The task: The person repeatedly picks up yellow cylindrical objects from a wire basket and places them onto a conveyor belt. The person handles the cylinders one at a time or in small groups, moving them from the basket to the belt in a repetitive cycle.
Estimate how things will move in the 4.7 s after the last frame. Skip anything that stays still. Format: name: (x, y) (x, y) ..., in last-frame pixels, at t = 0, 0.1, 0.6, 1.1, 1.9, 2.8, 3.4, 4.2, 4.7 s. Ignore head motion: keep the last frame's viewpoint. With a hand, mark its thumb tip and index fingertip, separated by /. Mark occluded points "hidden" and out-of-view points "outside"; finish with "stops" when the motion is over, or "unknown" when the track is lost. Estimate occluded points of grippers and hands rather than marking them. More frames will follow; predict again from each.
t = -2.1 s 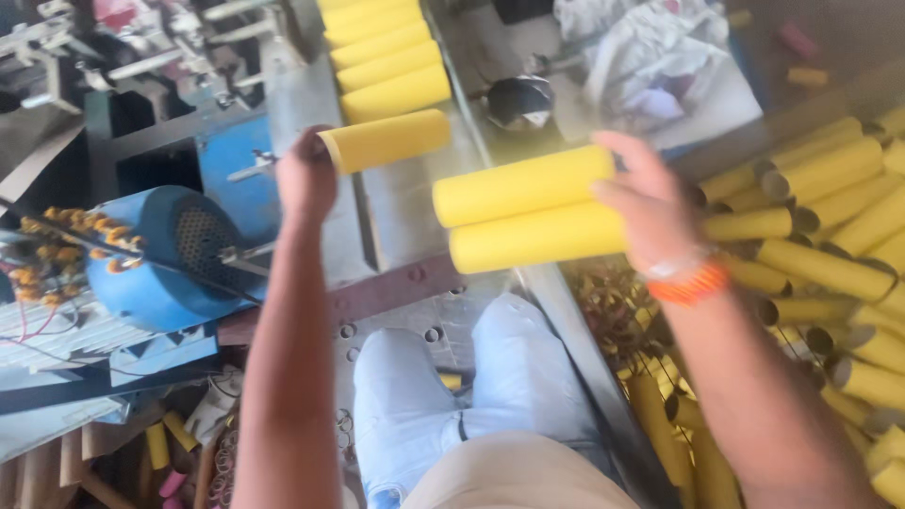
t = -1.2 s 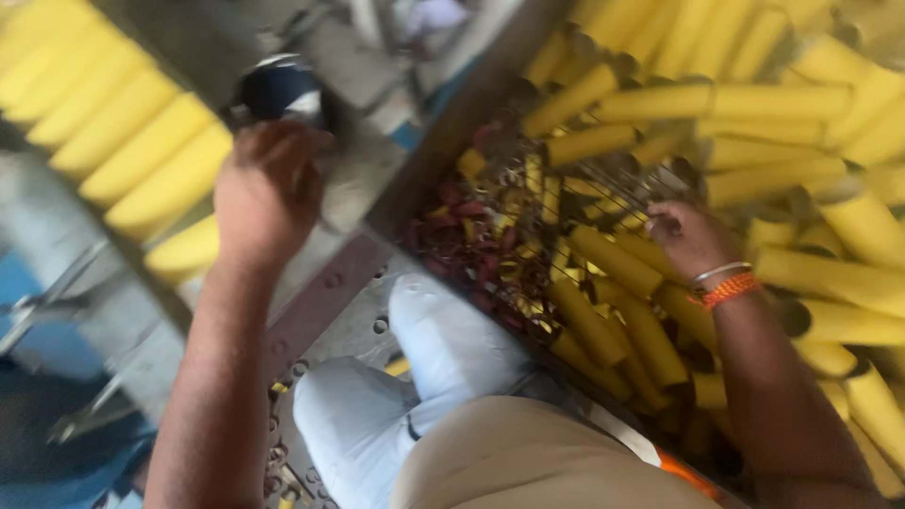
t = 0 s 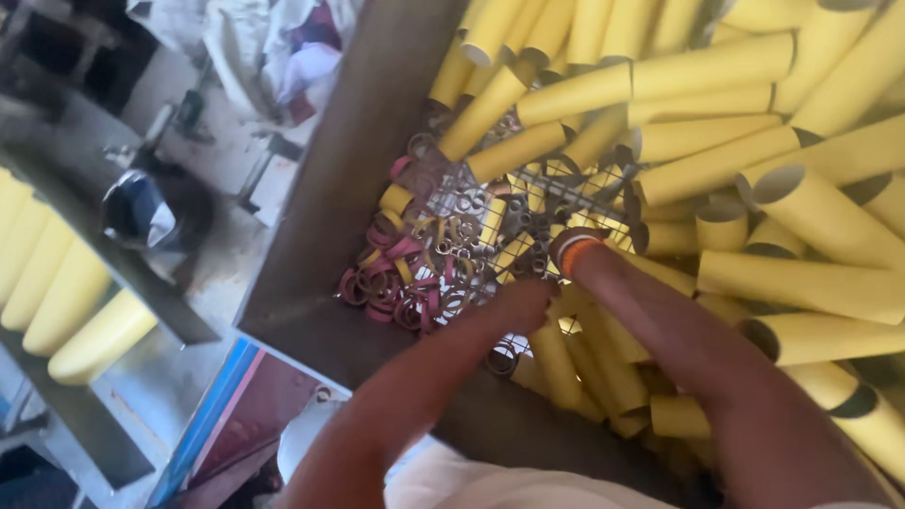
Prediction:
yellow cardboard tube: (556, 361) (545, 323) (101, 369) (148, 317) outside stops
pair of yellow cardboard tubes: (611, 328) (617, 319) (261, 329) (132, 413) (114, 381) outside stops
pair of yellow cardboard tubes: hidden hidden hidden hidden hidden (547, 209) (523, 255) (140, 322) (65, 331)
left hand: (544, 318)/(554, 297) (534, 290)/(547, 265) (62, 425)/(38, 404) (107, 356)/(84, 350) (225, 366)/(161, 329) (246, 310)/(228, 295) (213, 360)/(190, 345) (195, 354)/(115, 320) (399, 316)/(375, 269)
right hand: (561, 259)/(554, 253) (566, 249)/(558, 244) (403, 195)/(378, 167) (196, 296)/(173, 265) (334, 216)/(337, 196) (543, 160)/(538, 104) (555, 209)/(555, 189) (203, 267)/(189, 250) (562, 273)/(534, 217)

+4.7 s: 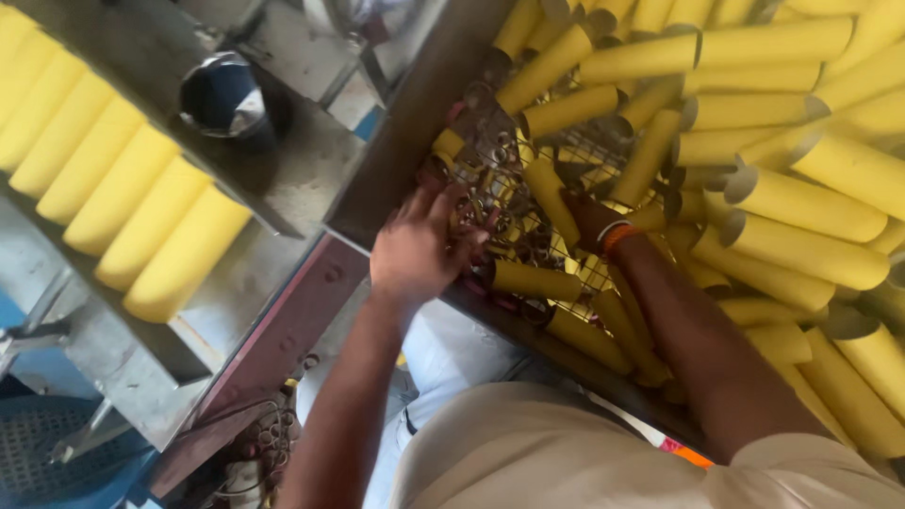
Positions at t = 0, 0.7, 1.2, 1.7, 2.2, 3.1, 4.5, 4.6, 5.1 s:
pair of yellow cardboard tubes: (546, 238) (514, 237) (264, 211) (216, 246) (128, 240) stops
pair of yellow cardboard tubes: hidden hidden hidden hidden hidden hidden (217, 257) (219, 257) (154, 270)
left hand: (479, 236)/(462, 189) (456, 228)/(446, 192) (171, 354)/(62, 320) (272, 292)/(174, 227) (453, 233)/(421, 178) (446, 220)/(430, 194) (266, 306)/(171, 244) (264, 315)/(166, 253) (497, 275)/(489, 212)
right hand: (578, 243)/(557, 189) (554, 245)/(554, 223) (357, 160)/(345, 109) (352, 150)/(323, 138) (558, 217)/(565, 202) (519, 94)/(523, 84) (330, 181)/(306, 173) (415, 173)/(400, 164) (604, 230)/(602, 196)

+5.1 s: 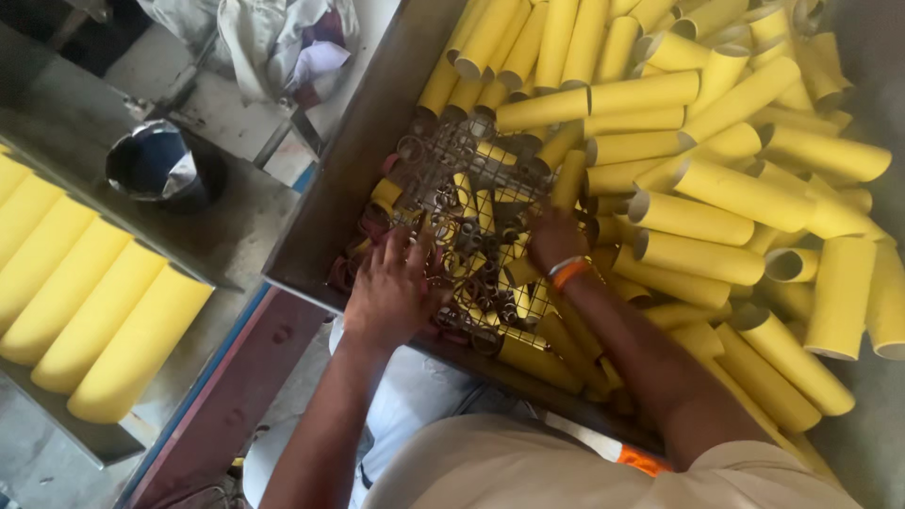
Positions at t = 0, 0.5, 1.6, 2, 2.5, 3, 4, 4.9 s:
pair of yellow cardboard tubes: hidden hidden (302, 209) (202, 282) (183, 278) outside stops
pair of yellow cardboard tubes: hidden hidden hidden hidden hidden hidden (491, 236) (138, 329)
left hand: (435, 285)/(422, 229) (431, 280)/(421, 243) (102, 388)/(112, 375) (165, 370)/(28, 326) (215, 321)/(108, 274) (415, 244)/(389, 205) (402, 259)/(405, 245) (201, 368)/(48, 319)
right hand: (536, 244)/(530, 215) (591, 176)/(592, 168) (330, 181)/(320, 169) (243, 242)/(179, 243) (472, 160)/(463, 149) (469, 183)/(467, 151) (533, 201)/(528, 188) (146, 258)/(124, 243)

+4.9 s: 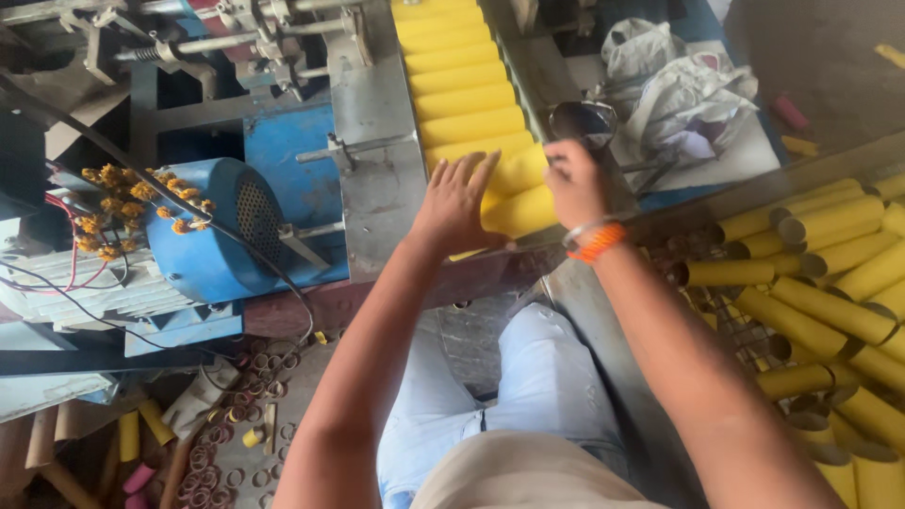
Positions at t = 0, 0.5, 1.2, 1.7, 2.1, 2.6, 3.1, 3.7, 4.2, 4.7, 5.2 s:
pair of yellow cardboard tubes: (509, 195) (514, 191) (497, 150) stops
pair of yellow cardboard tubes: hidden hidden hidden hidden (781, 257) (590, 216) (507, 198) (484, 163) stops
pair of yellow cardboard tubes: hidden hidden hidden hidden hidden hidden hidden hidden hidden (711, 329) (678, 270)
left hand: (510, 247)/(493, 151) (551, 230)/(552, 160) (681, 302)/(687, 275) (677, 299)/(663, 286) (673, 269)/(662, 239) (495, 235)/(466, 201) (507, 244)/(492, 171) (684, 311)/(688, 258) (668, 308)/(665, 282) (667, 309)/(671, 290) (546, 291)/(541, 295)
right hand: (548, 164)/(550, 147) (754, 300)/(755, 297) (667, 312)/(659, 302) (724, 278)/(726, 278) (874, 257)/(880, 241) (660, 190)/(668, 162) (623, 166)/(630, 161) (646, 389)/(660, 375) (617, 369)/(591, 349) (750, 334)/(745, 322) (764, 276)/(765, 259)

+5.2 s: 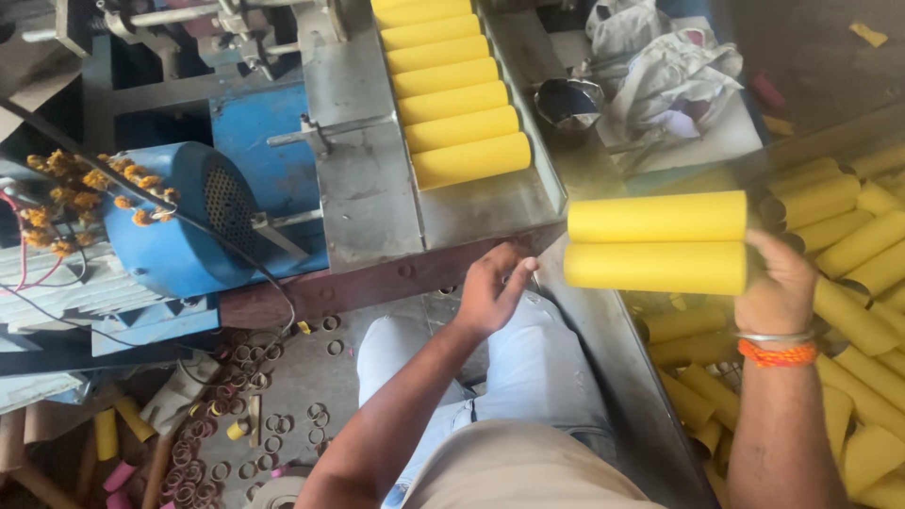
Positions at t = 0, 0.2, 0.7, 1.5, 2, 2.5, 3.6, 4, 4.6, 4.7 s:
pair of yellow cardboard tubes: (656, 243) (652, 236) (492, 168) (460, 135) stops
pair of yellow cardboard tubes: hidden hidden hidden hidden hidden (748, 260) (497, 173) (483, 169) (468, 132) (468, 132)
left hand: (530, 265)/(525, 269) (505, 271)/(502, 272) (504, 216)/(485, 122) (662, 297)/(674, 256) (714, 353)/(712, 327) (599, 450)/(614, 399) (502, 226)/(480, 131) (511, 211)/(497, 133) (646, 282)/(642, 255) (642, 287)/(637, 259)
right hand: (736, 246)/(737, 230) (724, 239)/(726, 221) (536, 160)/(526, 138) (658, 351)/(663, 331) (622, 320)/(622, 315) (759, 279)/(761, 273) (562, 170)/(543, 151) (698, 226)/(696, 215) (658, 294)/(671, 271) (645, 283)/(654, 253)

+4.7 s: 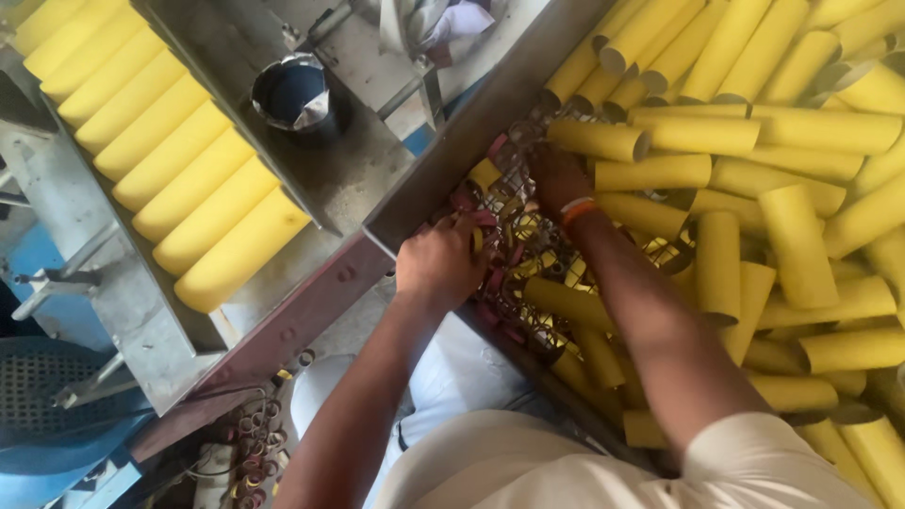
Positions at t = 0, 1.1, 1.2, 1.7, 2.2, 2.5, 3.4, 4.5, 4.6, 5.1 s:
pair of yellow cardboard tubes: hidden (525, 183) (504, 181) (241, 246) (250, 258) (168, 224) stops
pair of yellow cardboard tubes: hidden hidden hidden hidden hidden hidden (560, 314) (235, 253) (225, 255) (215, 272)
left hand: (486, 254)/(470, 222) (472, 275)/(425, 204) (437, 297)/(374, 223) (290, 289)/(184, 218) (331, 259)/(271, 202) (487, 273)/(468, 235) (485, 262)/(471, 224) (236, 324)/(109, 275) (262, 299)/(147, 230) (328, 264)/(266, 207)
right hand: (537, 196)/(529, 161) (607, 142)/(623, 96) (624, 138)/(641, 85) (262, 203)/(241, 186) (556, 218)/(555, 205) (578, 270)/(578, 248) (524, 277)/(518, 267) (288, 179)/(268, 151) (244, 205)/(226, 187) (547, 199)/(545, 186)

